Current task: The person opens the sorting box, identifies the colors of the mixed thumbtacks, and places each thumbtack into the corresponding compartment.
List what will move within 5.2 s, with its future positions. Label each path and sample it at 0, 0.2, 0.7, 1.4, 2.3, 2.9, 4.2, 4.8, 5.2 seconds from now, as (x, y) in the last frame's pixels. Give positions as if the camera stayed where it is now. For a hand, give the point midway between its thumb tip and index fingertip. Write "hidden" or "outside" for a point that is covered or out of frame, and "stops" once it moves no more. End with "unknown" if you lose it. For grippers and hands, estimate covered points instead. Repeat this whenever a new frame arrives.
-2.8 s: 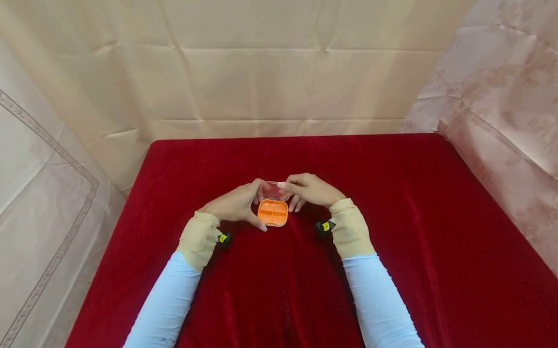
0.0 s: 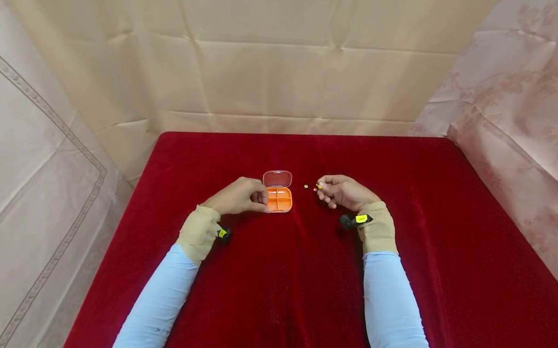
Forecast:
yellow thumbtack: (319, 187) (319, 187) (318, 185) (314, 183) (310, 185) (311, 185) (308, 186) (302, 186) (298, 189)
left hand: (267, 209) (266, 208) (265, 208) (265, 208) (264, 202) (267, 191) (271, 198) (274, 192) (273, 192)
right hand: (320, 188) (319, 188) (319, 187) (316, 184) (312, 186) (312, 186) (310, 187) (305, 188) (300, 189)

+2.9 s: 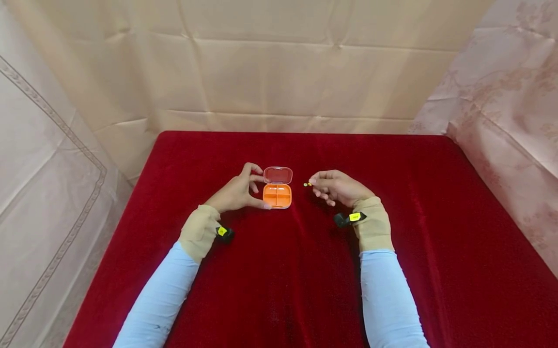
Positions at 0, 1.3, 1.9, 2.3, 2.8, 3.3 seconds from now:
yellow thumbtack: (310, 184) (307, 184) (302, 185) (297, 187) (294, 186) (287, 186)
right hand: (312, 184) (309, 186) (304, 186) (299, 187) (296, 186) (289, 188)

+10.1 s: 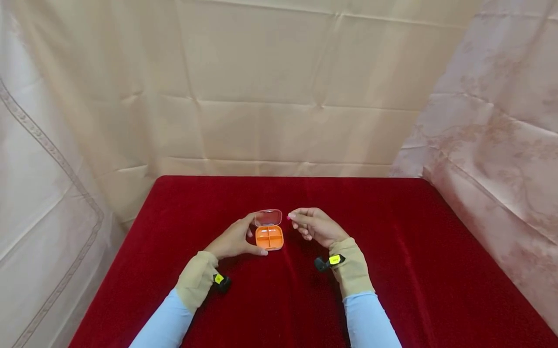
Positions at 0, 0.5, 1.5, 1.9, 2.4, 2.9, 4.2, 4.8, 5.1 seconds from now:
pink thumbtack: (289, 217) (284, 222) (277, 228) hidden hidden hidden hidden hidden hidden
black thumbtack: hidden hidden hidden hidden hidden (307, 224) (311, 208) (307, 210) (305, 211)
right hand: (290, 218) (285, 222) (279, 228) (278, 230) (287, 223) (308, 221) (311, 209) (308, 211) (307, 212)

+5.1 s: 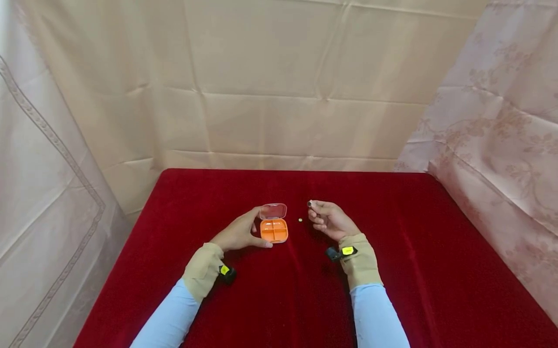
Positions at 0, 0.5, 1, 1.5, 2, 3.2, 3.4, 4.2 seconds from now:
black thumbtack: (309, 205) (302, 209) (300, 209) (292, 214) (281, 221) (270, 232) (270, 235) hidden
right hand: (310, 206) (303, 211) (300, 211) (293, 215) (286, 223) (271, 234) (272, 234) (302, 220)

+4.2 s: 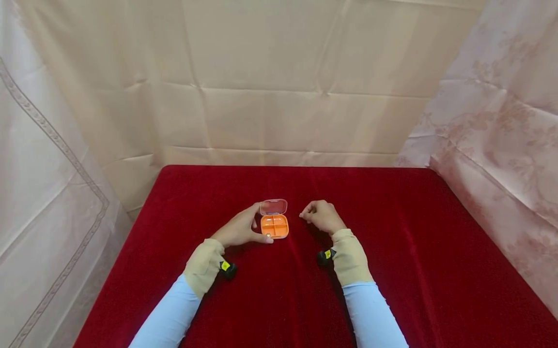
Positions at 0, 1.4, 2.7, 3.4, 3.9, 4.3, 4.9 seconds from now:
green thumbtack: (301, 216) (316, 192) (306, 198) (290, 212) (286, 218) (284, 224) (283, 225)
right hand: (303, 216) (318, 193) (308, 200) (292, 213) (287, 219) (286, 224) (284, 225)

